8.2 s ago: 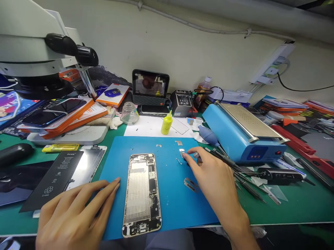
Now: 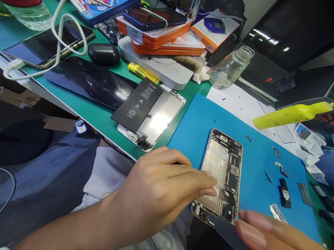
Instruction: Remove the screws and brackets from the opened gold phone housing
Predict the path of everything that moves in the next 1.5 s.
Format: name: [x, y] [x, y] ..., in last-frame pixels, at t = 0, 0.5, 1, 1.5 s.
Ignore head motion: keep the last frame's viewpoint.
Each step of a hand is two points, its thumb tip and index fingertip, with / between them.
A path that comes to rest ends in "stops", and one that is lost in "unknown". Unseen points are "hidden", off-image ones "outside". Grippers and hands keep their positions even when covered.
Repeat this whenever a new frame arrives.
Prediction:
gray precision screwdriver: hidden hidden outside [322, 225]
left hand: [211, 184]/[214, 181] [209, 176]/[211, 183] [218, 191]/[216, 192] [219, 198]/[221, 193]

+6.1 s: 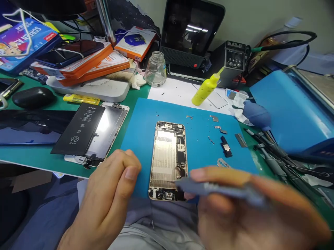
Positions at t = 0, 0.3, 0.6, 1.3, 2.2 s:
gray precision screwdriver: [219, 190] [211, 155] [198, 153] [192, 154] [192, 156]
left hand: [129, 163]/[132, 185] [150, 174]/[151, 181] [151, 176]/[161, 174] [151, 171]/[163, 167] [154, 172]/[163, 167]
right hand: [201, 183]/[219, 141] [210, 148]/[229, 123] [200, 148]/[216, 123] [191, 154]/[208, 125] [187, 161]/[208, 128]

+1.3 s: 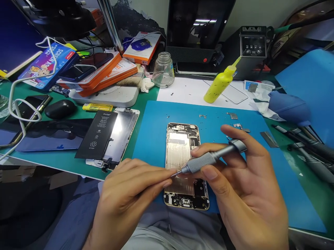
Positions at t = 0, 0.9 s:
right hand: [208, 159]/[226, 126] [204, 166]/[226, 130]

